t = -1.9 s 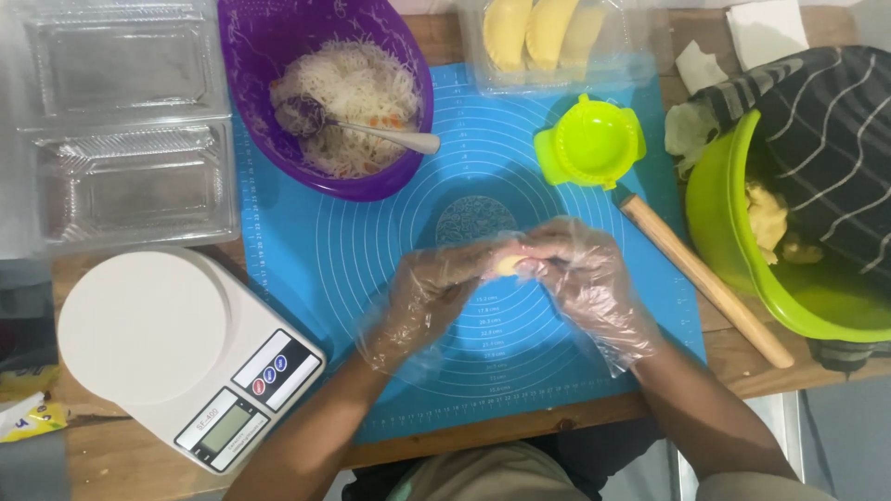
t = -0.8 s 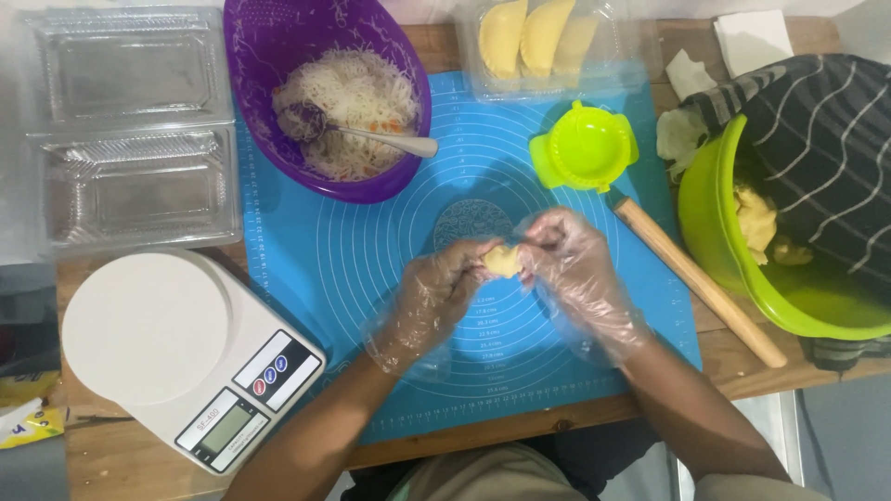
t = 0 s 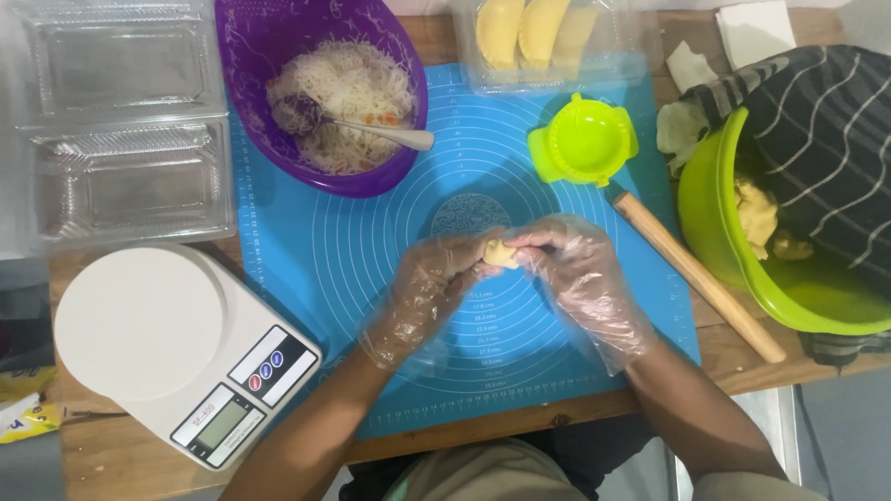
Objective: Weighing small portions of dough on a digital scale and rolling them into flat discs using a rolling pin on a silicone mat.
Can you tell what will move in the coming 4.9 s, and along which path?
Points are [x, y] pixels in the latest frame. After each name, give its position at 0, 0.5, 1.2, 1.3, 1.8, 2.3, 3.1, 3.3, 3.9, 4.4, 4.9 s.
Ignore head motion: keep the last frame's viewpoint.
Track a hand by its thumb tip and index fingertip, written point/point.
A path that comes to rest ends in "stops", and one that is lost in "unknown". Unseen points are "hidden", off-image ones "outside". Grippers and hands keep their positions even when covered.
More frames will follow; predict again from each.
small piece of yellow dough: [500, 253] [496, 247] [509, 259] [507, 257] [495, 247] [501, 254] [499, 257] [497, 253] [500, 255] [487, 239] [496, 252]
left hand: [482, 262]/[506, 229] [490, 263]/[492, 219] [492, 262]/[509, 222] [490, 262]/[507, 220] [486, 259]/[494, 232] [487, 261]/[500, 229] [487, 260]/[506, 241] [482, 259]/[491, 239] [480, 258]/[493, 236] [476, 253]/[484, 227] [490, 260]/[501, 234]
right hand: [513, 248]/[515, 238] [506, 239]/[507, 234] [516, 243]/[517, 239] [512, 241]/[517, 233] [495, 261]/[506, 243] [506, 236]/[512, 227] [513, 242]/[514, 232] [506, 230]/[514, 230] [515, 244]/[518, 243] [477, 255]/[496, 230] [507, 243]/[511, 236]

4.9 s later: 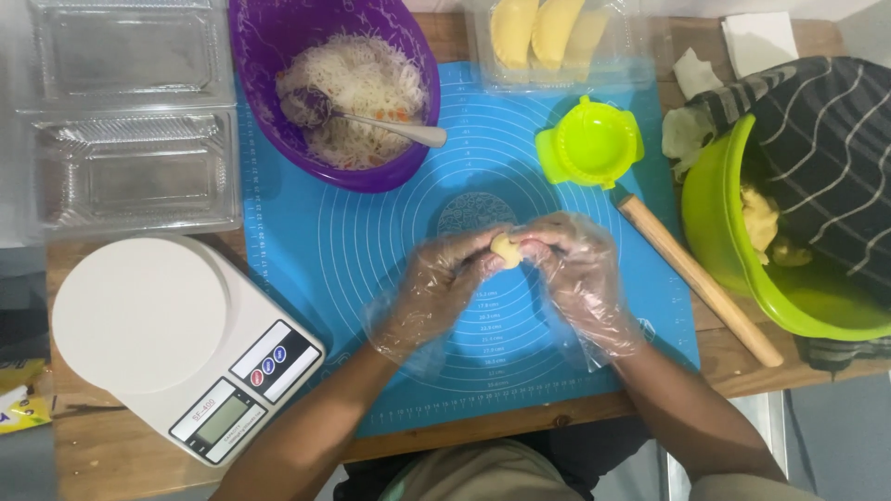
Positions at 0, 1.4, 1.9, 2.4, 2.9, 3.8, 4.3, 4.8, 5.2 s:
small piece of yellow dough: [505, 250] [493, 241] [503, 249] [502, 245] [497, 256] [495, 259] [499, 249] [506, 259] [498, 273]
left hand: [500, 258]/[512, 232] [485, 246]/[490, 230] [494, 253]/[510, 244] [489, 245]/[499, 218] [488, 242]/[504, 234] [496, 242]/[520, 238] [499, 245]/[515, 238] [497, 258]/[518, 276] [496, 261]/[521, 276]
right hand: [516, 242]/[520, 235] [501, 251]/[508, 239] [527, 241]/[523, 240] [510, 237]/[510, 231] [512, 247]/[507, 243] [512, 255]/[505, 253] [503, 243]/[505, 241] [497, 272]/[494, 241] [502, 272]/[503, 263]

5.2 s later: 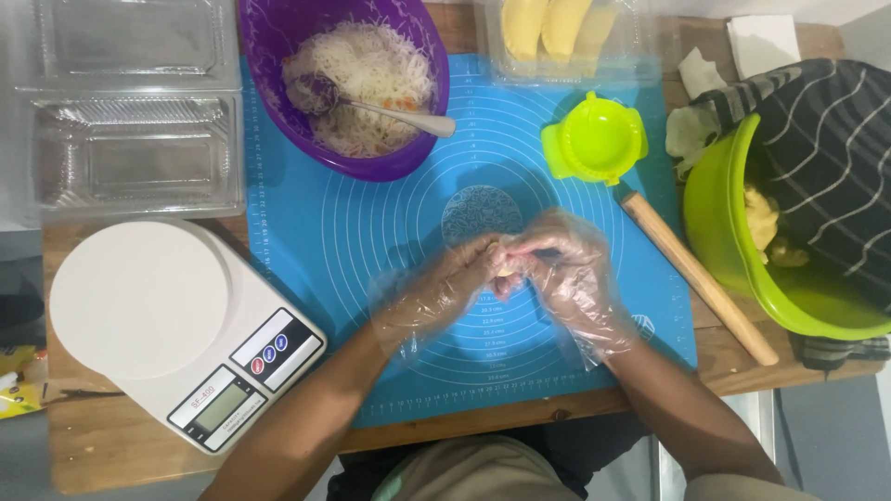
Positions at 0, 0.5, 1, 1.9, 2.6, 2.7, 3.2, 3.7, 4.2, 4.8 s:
small piece of yellow dough: [504, 264] [494, 251] [499, 239] [502, 230] [508, 239] [504, 233] [503, 231] [506, 235] [500, 234] [500, 241]
left hand: [502, 253]/[526, 269] [488, 230]/[515, 247] [479, 222]/[497, 250] [489, 237]/[497, 213] [494, 241]/[509, 214] [489, 239]/[498, 212] [492, 237]/[504, 208] [495, 238]/[508, 203] [505, 253]/[514, 219] [501, 259]/[507, 221]
right hand: [508, 264]/[509, 255] [518, 249]/[513, 245] [508, 241]/[514, 225] [515, 222]/[523, 217] [516, 221]/[528, 215] [514, 221]/[524, 215] [516, 235]/[520, 220] [519, 227]/[517, 219] [523, 249]/[524, 230] [511, 233]/[515, 226]

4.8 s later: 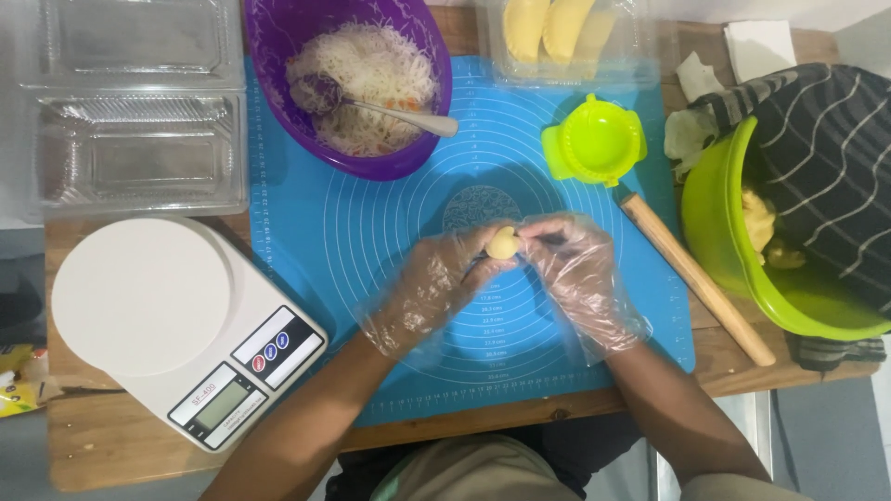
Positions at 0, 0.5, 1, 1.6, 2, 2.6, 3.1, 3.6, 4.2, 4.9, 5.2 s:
left hand: [504, 260]/[509, 223] [496, 258]/[496, 222] [503, 245]/[506, 212] [507, 236]/[499, 207] [521, 262]/[506, 210] [504, 257]/[514, 219] [484, 241]/[499, 217] [486, 243]/[497, 226] [497, 248]/[508, 240] [507, 247]/[506, 227] [500, 241]/[500, 228]
right hand: [514, 235]/[517, 228] [499, 250]/[504, 222] [508, 238]/[515, 224] [496, 250]/[504, 220] [508, 246]/[512, 219] [506, 250]/[511, 225] [505, 251]/[507, 218] [493, 249]/[496, 223] [492, 247]/[510, 221] [497, 259]/[507, 232] [542, 235]/[552, 175]

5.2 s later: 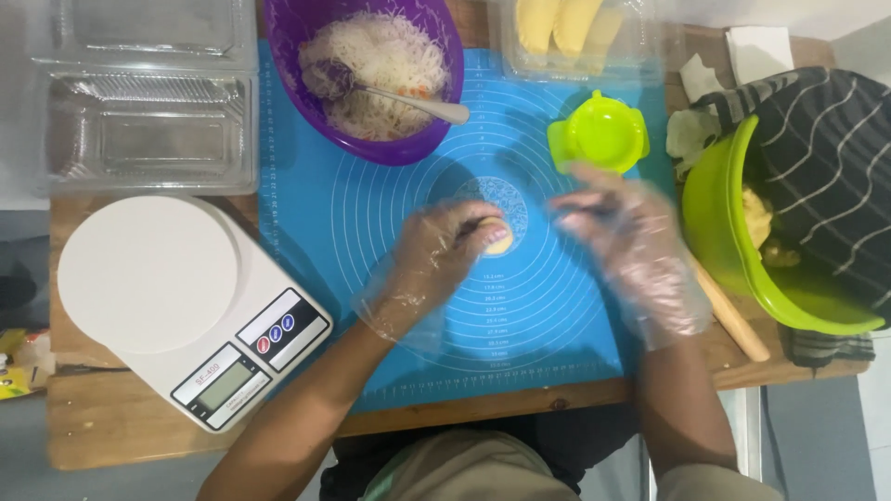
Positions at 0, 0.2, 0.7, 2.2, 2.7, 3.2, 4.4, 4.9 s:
small piece of yellow dough: [496, 237] [516, 262] [512, 251] [496, 265] stops
wooden rolling pin: [700, 276] [700, 276] [700, 276] [660, 293] [520, 271] [527, 261] [523, 274] [519, 291]
left hand: [505, 227]/[505, 215] [525, 249]/[526, 250] [525, 246]/[518, 206] [506, 218]/[487, 199] [522, 201]/[489, 179] [535, 210]/[497, 177] [511, 226]/[487, 177] [509, 257]/[484, 204]
right hand: [547, 221]/[559, 161] [623, 198]/[632, 159] [683, 259]/[686, 219] [665, 316]/[677, 303] [553, 290]/[550, 262] [564, 242]/[583, 188] [574, 244]/[579, 255] [573, 269]/[578, 238]

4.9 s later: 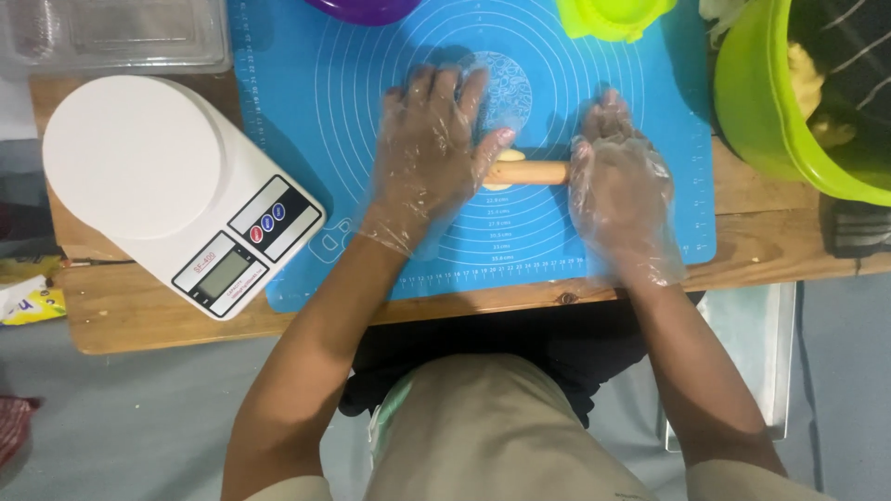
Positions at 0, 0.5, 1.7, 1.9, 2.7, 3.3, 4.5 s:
small piece of yellow dough: [501, 170] [507, 191] [507, 123] [507, 117] [506, 168] [506, 202] [504, 155]
wooden rolling pin: [521, 173] [523, 195] [530, 116] [531, 112] [527, 170] [526, 202] [525, 152]
left hand: [507, 130]/[478, 67] [508, 162]/[476, 104] [531, 13]/outside [523, 7]/outside [509, 124]/[475, 72] [503, 174]/[473, 119] [510, 86]/[482, 42]
right hand: [579, 137]/[588, 110] [578, 172]/[591, 130] [587, 42]/outside [582, 34]/[620, 54] [586, 122]/[613, 57] [582, 166]/[595, 156] [578, 87]/[638, 18]

